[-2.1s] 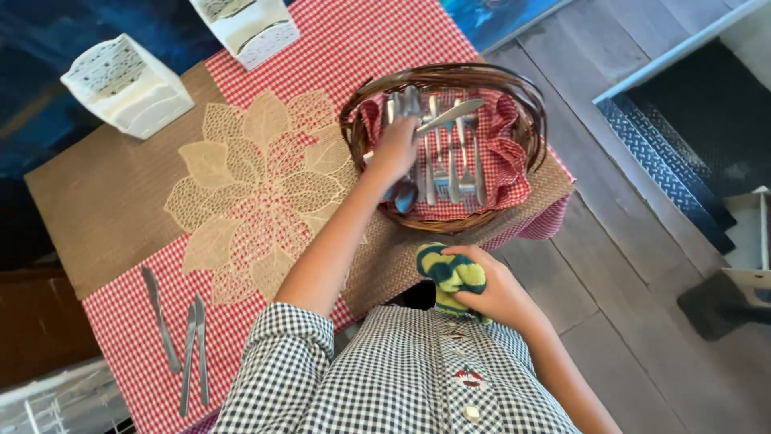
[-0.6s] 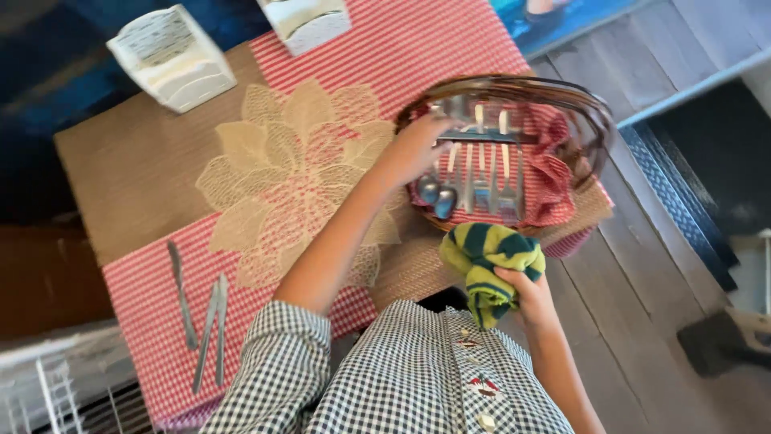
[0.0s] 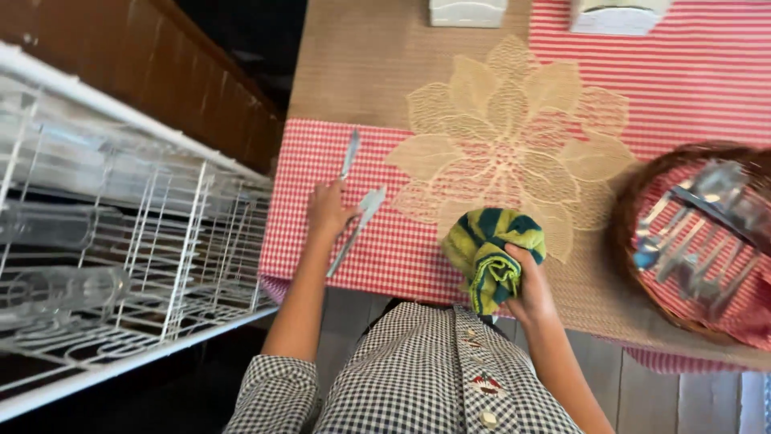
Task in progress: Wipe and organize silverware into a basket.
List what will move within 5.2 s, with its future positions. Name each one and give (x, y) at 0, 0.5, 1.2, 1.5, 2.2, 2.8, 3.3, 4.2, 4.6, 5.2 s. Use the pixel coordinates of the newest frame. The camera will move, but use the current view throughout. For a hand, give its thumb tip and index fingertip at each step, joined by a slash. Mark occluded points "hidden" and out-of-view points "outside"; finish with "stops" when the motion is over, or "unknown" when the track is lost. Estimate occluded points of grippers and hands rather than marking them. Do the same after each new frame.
green and yellow striped cloth: (492, 253) (423, 236) (499, 149) (494, 217) (619, 213) (667, 277) (715, 359) (748, 378) (749, 378) (732, 341)
silver table knife: (345, 169) (340, 176) (428, 199) (518, 207) (638, 259) (657, 227) (751, 279) (735, 253) (734, 249) (728, 267)
left hand: (361, 209)/(341, 189) (341, 192)/(334, 194) (398, 231)/(406, 222) (469, 231)/(468, 233) (568, 227)/(610, 267) (597, 253)/(619, 260) (701, 273)/(694, 260) (722, 256)/(717, 246) (710, 237)/(725, 236) (671, 222)/(679, 206)
right hand: (510, 247)/(498, 241) (416, 245)/(435, 217) (497, 164)/(503, 144) (542, 203)/(510, 197) (603, 246)/(624, 204) (646, 322)/(670, 278) (693, 393)/(729, 359) (715, 401)/outside (714, 401)/outside (705, 358)/(760, 340)

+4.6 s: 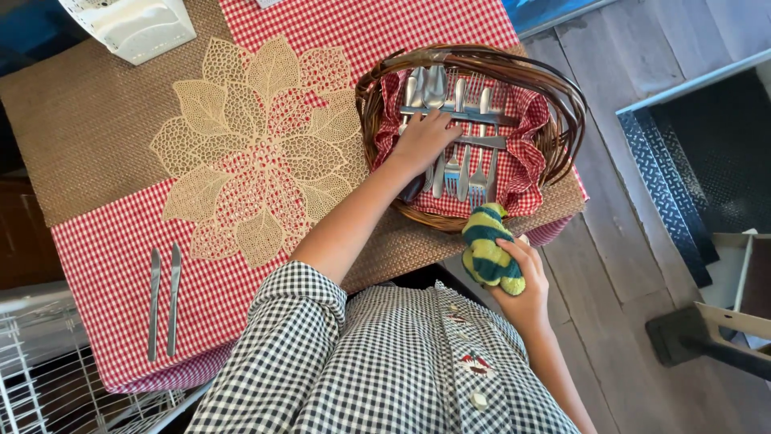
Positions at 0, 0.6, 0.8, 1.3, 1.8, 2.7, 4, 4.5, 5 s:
green and yellow striped cloth: (492, 248) (463, 228) (414, 222) (314, 260) (262, 291) (205, 199) (365, 286) (537, 282) (555, 279)
silver table knife: (463, 140) (456, 162) stops
silver table knife: (153, 304) (153, 304) (153, 304) (153, 304) (181, 286) (183, 281) (353, 163) (462, 171) (461, 186)
left hand: (445, 139)/(455, 131) (365, 159)/(366, 141) (232, 213)/(229, 201) (194, 289)/(168, 280) (186, 322)/(169, 318) (171, 336)/(188, 320) (320, 204)/(329, 213) (437, 183)/(431, 171) (437, 187)/(446, 179)
right hand: (483, 279)/(502, 244) (456, 252)/(476, 217) (410, 244)/(428, 207) (324, 282)/(319, 243) (270, 310)/(260, 275) (202, 210)/(193, 191) (370, 309)/(369, 260) (530, 287)/(556, 263) (546, 279)/(570, 258)

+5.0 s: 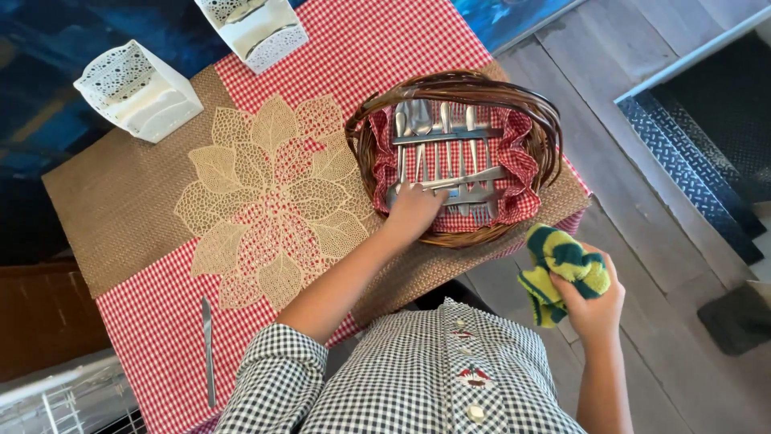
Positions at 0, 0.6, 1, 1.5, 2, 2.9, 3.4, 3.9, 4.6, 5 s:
green and yellow striped cloth: (563, 271) (565, 276) (540, 267) (472, 248) (369, 283) (258, 238) (266, 290) (308, 221) (435, 269) (488, 263)
silver table knife: (208, 351) (208, 351) (208, 351) (216, 338) (223, 327) (196, 350) (243, 300) (258, 273) (433, 154) (440, 111)
left hand: (435, 201)/(442, 192) (429, 196)/(428, 195) (392, 191)/(393, 185) (235, 296)/(232, 282) (232, 319)/(228, 326) (212, 337)/(234, 333) (258, 326)/(271, 323) (277, 307)/(294, 304) (400, 185)/(400, 180) (427, 118)/(426, 108)
right hand: (554, 272)/(573, 248) (556, 275)/(576, 253) (532, 268)/(549, 244) (465, 255)/(479, 230) (365, 295)/(367, 258) (247, 242)/(256, 218) (258, 292)/(258, 267) (291, 238)/(309, 210) (427, 284)/(430, 246) (476, 275)/(485, 240)

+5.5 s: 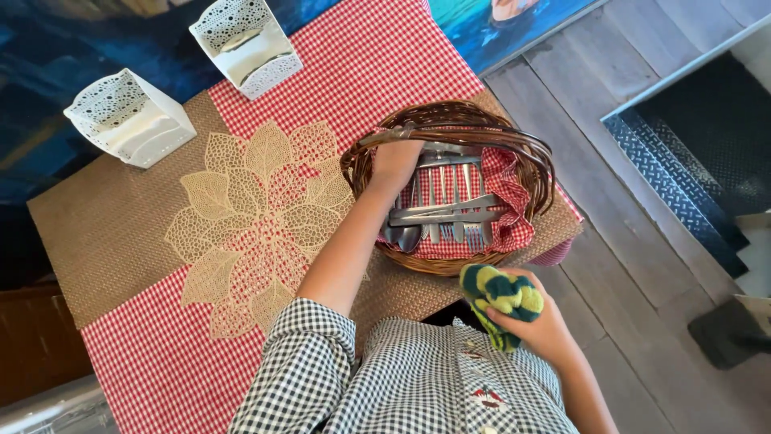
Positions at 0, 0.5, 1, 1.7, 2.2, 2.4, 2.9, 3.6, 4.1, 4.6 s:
silver table knife: (436, 147) (435, 156) (436, 158) (435, 153) (437, 153) (436, 154) (435, 156) (436, 158) (437, 152) (172, 263)
left hand: (420, 140)/(422, 136) (397, 159)/(392, 143) (403, 178)/(410, 158) (398, 181)/(410, 156) (396, 171)/(402, 166) (399, 164)/(401, 161) (414, 156)/(420, 150) (430, 151)/(431, 150) (423, 140)/(428, 134) (487, 186)/(494, 173)

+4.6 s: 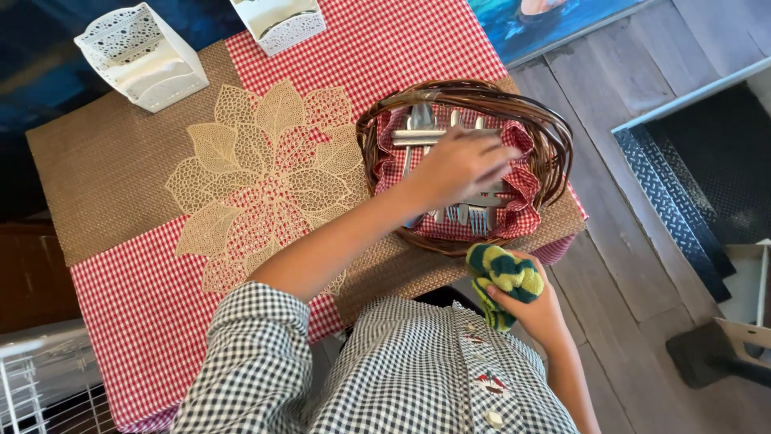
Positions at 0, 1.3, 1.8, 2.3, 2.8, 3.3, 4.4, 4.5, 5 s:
green and yellow striped cloth: (502, 281) (607, 281) (573, 258) (511, 267) (482, 275) (478, 276) (371, 266) (345, 287) (419, 274)
wicker basket with checkered liner: (460, 168) (450, 173) (364, 177) (298, 179) (246, 182) (254, 189) (246, 185) stops
left hand: (502, 168)/(512, 155) (456, 74)/(491, 42) unknown
right hand: (489, 290)/(506, 256) (611, 288)/(626, 258) (590, 263)/(579, 249) (527, 266)/(519, 251) (492, 275)/(489, 252) (487, 274)/(484, 251) (351, 282)/(358, 252) (332, 296)/(337, 263) (404, 286)/(407, 251)

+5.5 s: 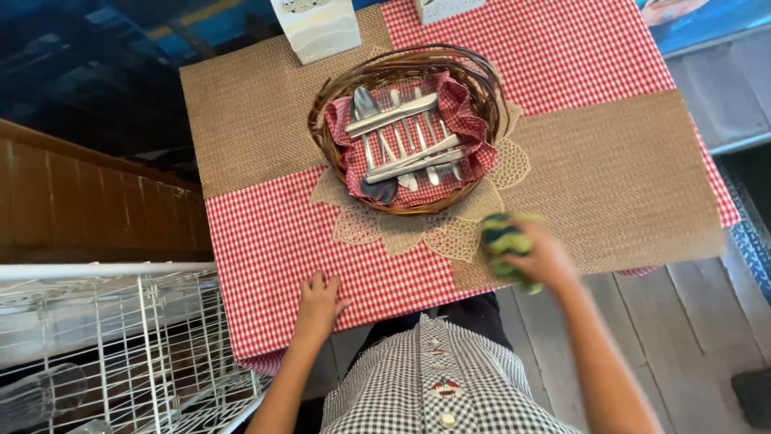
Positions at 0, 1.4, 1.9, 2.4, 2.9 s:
green and yellow striped cloth: (511, 248) (678, 187) (642, 140) (605, 179) (567, 246)
left hand: (349, 303)/(336, 280) (499, 293)/(496, 262) (499, 294)/(497, 262) (502, 295)/(500, 261) (499, 288)/(492, 256)
right hand: (508, 259)/(515, 224) (665, 183)/(695, 169) (623, 158)/(631, 133) (611, 193)/(603, 158) (561, 250)/(551, 217)

